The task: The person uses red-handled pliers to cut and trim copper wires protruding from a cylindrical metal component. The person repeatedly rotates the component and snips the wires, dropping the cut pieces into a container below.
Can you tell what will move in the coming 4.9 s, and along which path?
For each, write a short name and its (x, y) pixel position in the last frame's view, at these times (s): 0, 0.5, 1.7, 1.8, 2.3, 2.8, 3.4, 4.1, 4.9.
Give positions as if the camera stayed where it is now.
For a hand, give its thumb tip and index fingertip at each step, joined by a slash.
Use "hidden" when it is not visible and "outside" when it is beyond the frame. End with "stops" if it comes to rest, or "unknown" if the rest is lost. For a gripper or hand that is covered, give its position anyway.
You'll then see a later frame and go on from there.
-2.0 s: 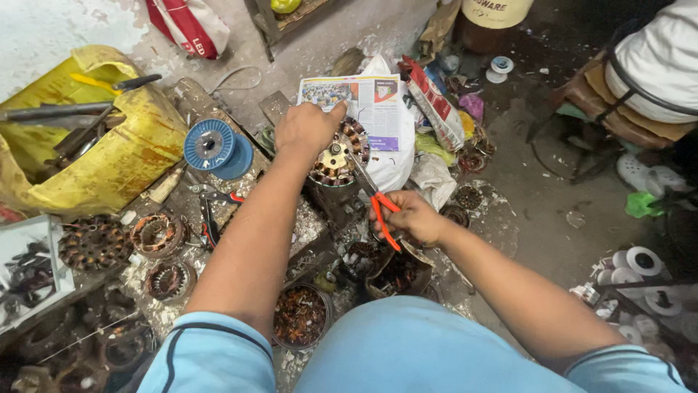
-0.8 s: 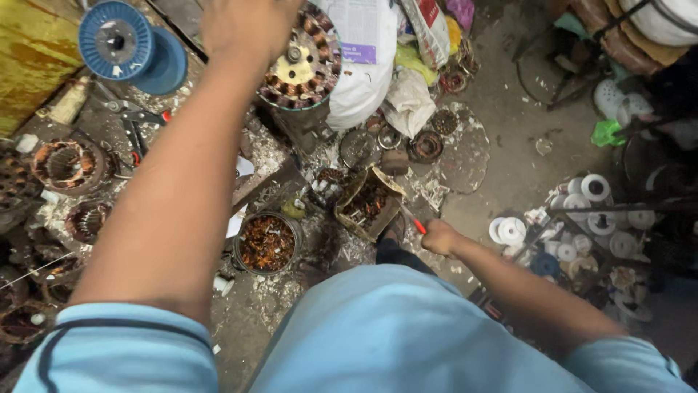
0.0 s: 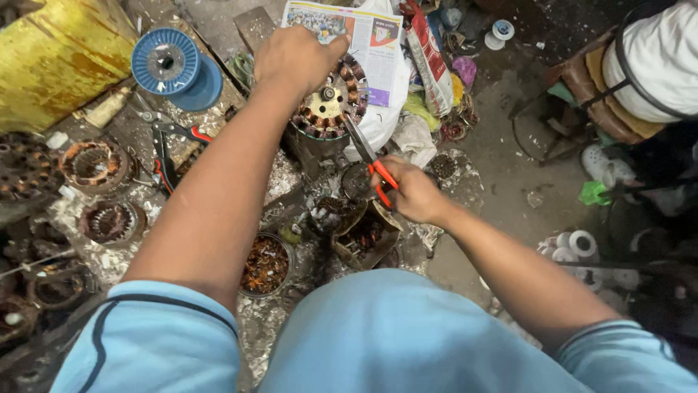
red-handled pliers: (373, 164) (371, 171) (383, 147) (377, 151) (407, 196) (376, 190) (370, 161) (381, 171) (436, 273)
left hand: (348, 42)/(314, 57) (351, 43)/(317, 57) (345, 32)/(311, 53) (346, 28)/(311, 52) (347, 32)/(313, 58) (341, 36)/(311, 58) (331, 35)/(307, 56) (329, 35)/(309, 64) (333, 48)/(309, 56)
right hand: (394, 193)/(378, 183) (389, 209)/(371, 192) (397, 169)/(393, 150) (396, 168)/(393, 143) (404, 218)/(413, 200) (388, 242)/(368, 206) (383, 200)/(362, 178) (415, 222)/(375, 184) (455, 288)/(438, 275)

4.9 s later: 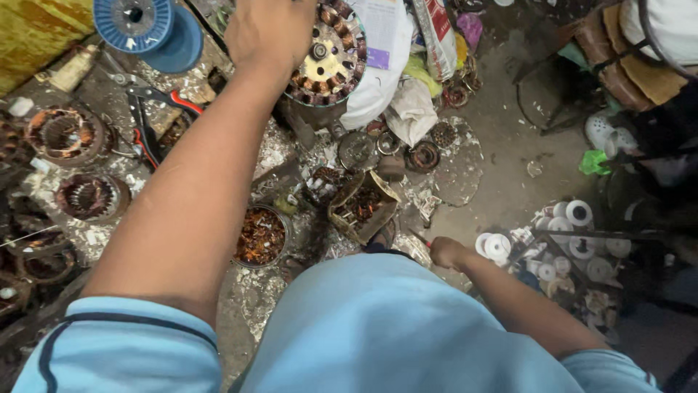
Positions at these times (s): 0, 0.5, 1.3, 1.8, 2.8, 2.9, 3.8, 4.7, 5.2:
red-handled pliers: (425, 242) (364, 144) (355, 138) (354, 145) (353, 145) (371, 117) (347, 139) (396, 195) (371, 144)
left hand: outside outside/(303, 0) outside/(303, 2) outside/(302, 8) (348, 0)/outside outside outside unknown
right hand: (444, 257)/(427, 244) (385, 198)/(360, 159) (375, 181)/(352, 155) (399, 192)/(352, 154) (364, 175)/(368, 153) (388, 143)/(390, 127) (355, 176)/(352, 143) (419, 230)/(393, 209) (390, 196)/(360, 159)

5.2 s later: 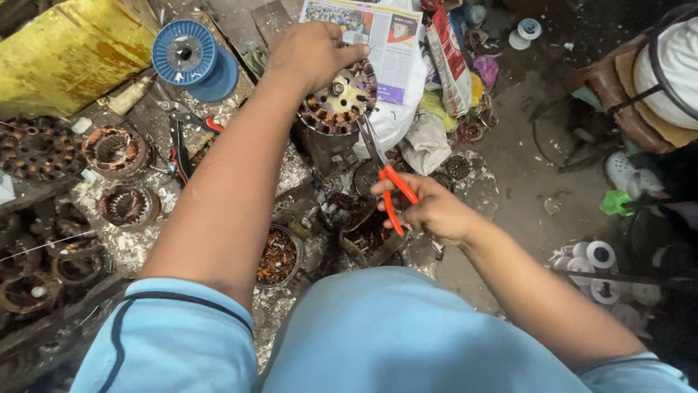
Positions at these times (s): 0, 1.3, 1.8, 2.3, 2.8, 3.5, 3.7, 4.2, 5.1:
red-handled pliers: (386, 171) (382, 157) (372, 164) (373, 161) (401, 139) (455, 222) (431, 252) (403, 202) (395, 162)
round motor stator with copper windings: (337, 93) (342, 97) (335, 99) (341, 93) (359, 86) (349, 96) (346, 96) (338, 103) (343, 101)
left hand: (365, 54)/(337, 52) (371, 58)/(337, 62) (367, 59)/(334, 65) (368, 50)/(334, 63) (377, 41)/(349, 47) (367, 50)/(340, 55) (358, 43)/(335, 47) (362, 48)/(341, 53) (369, 53)/(346, 62)
right hand: (403, 221)/(375, 185) (387, 189)/(397, 163) (403, 197)/(378, 175) (382, 207)/(371, 181) (425, 166)/(427, 137) (450, 245)/(455, 230) (446, 272)/(442, 261) (424, 251)/(401, 216) (414, 210)/(390, 189)

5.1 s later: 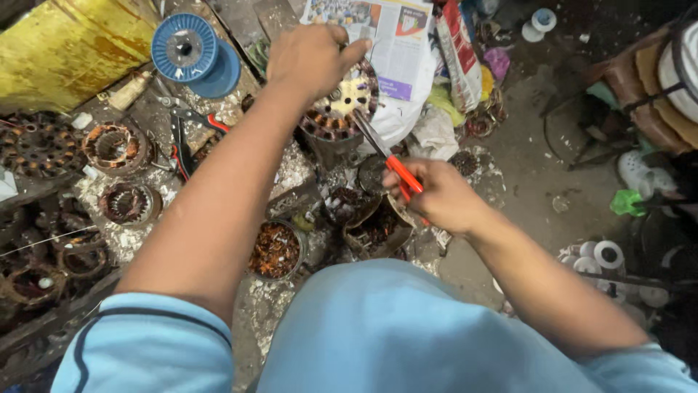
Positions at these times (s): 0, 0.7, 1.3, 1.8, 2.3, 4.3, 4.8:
red-handled pliers: (392, 162) (384, 172) (367, 170) (373, 167) (374, 158) (425, 252) (425, 250)
right hand: (411, 212)/(386, 189) (431, 219)/(383, 184) (381, 206)/(379, 190) (391, 205)/(371, 182) (380, 177)/(383, 171) (432, 266)/(429, 262) (426, 261)/(430, 261)

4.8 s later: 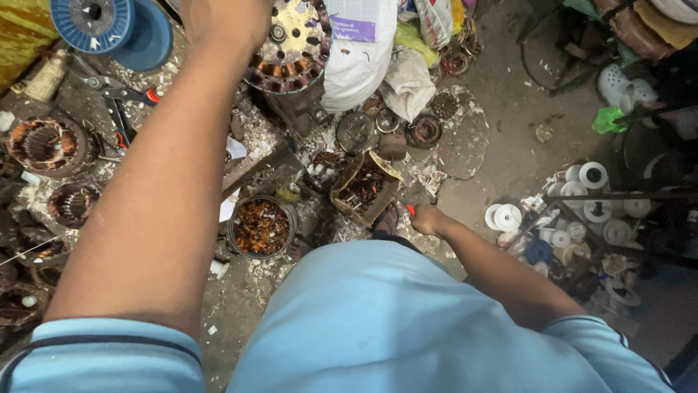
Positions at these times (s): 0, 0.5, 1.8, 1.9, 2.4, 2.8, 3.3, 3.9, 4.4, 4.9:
red-handled pliers: (409, 209) (349, 135) (335, 124) (338, 128) (323, 133) (319, 139) (351, 98) (345, 126) (352, 139) (407, 210)
right hand: (412, 219)/(416, 219) (376, 184)/(353, 162) (356, 162)/(345, 156) (357, 172)/(346, 160) (363, 170)/(323, 142) (325, 181)/(317, 160) (377, 126)/(365, 95) (331, 147)/(329, 136) (352, 154)/(351, 126) (420, 223)/(419, 216)

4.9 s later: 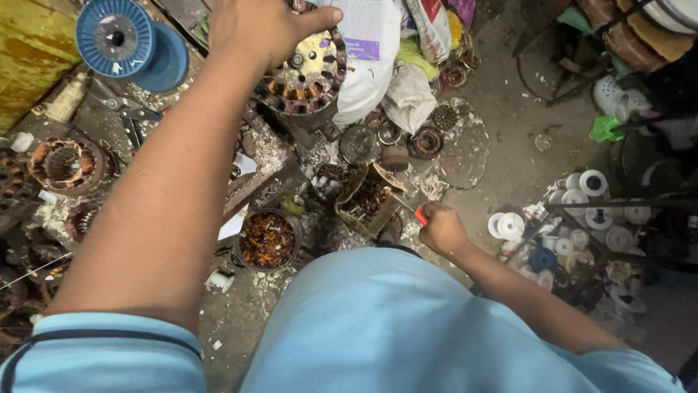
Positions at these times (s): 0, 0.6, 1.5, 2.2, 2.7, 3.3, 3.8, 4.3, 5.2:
red-handled pliers: (414, 212) (444, 233) (423, 190) (366, 133) (364, 123) (358, 114) (343, 119) (351, 114) (351, 119)
round motor stator with copper windings: (298, 63) (269, 74) (285, 44) (302, 46) (308, 50) (305, 47) (303, 48) (306, 45) (308, 41)
left hand: (337, 19)/outside (316, 12)/(251, 3) (262, 14)/outside outside outside outside/(299, 6) outside/(300, 3) outside outside
right hand: (427, 225)/(426, 218) (433, 247)/(428, 228) (419, 199)/(414, 188) (392, 187)/(363, 148) (385, 171)/(362, 135) (374, 166)/(352, 137) (387, 158)/(350, 127) (368, 139)/(363, 130) (366, 161)/(357, 141)

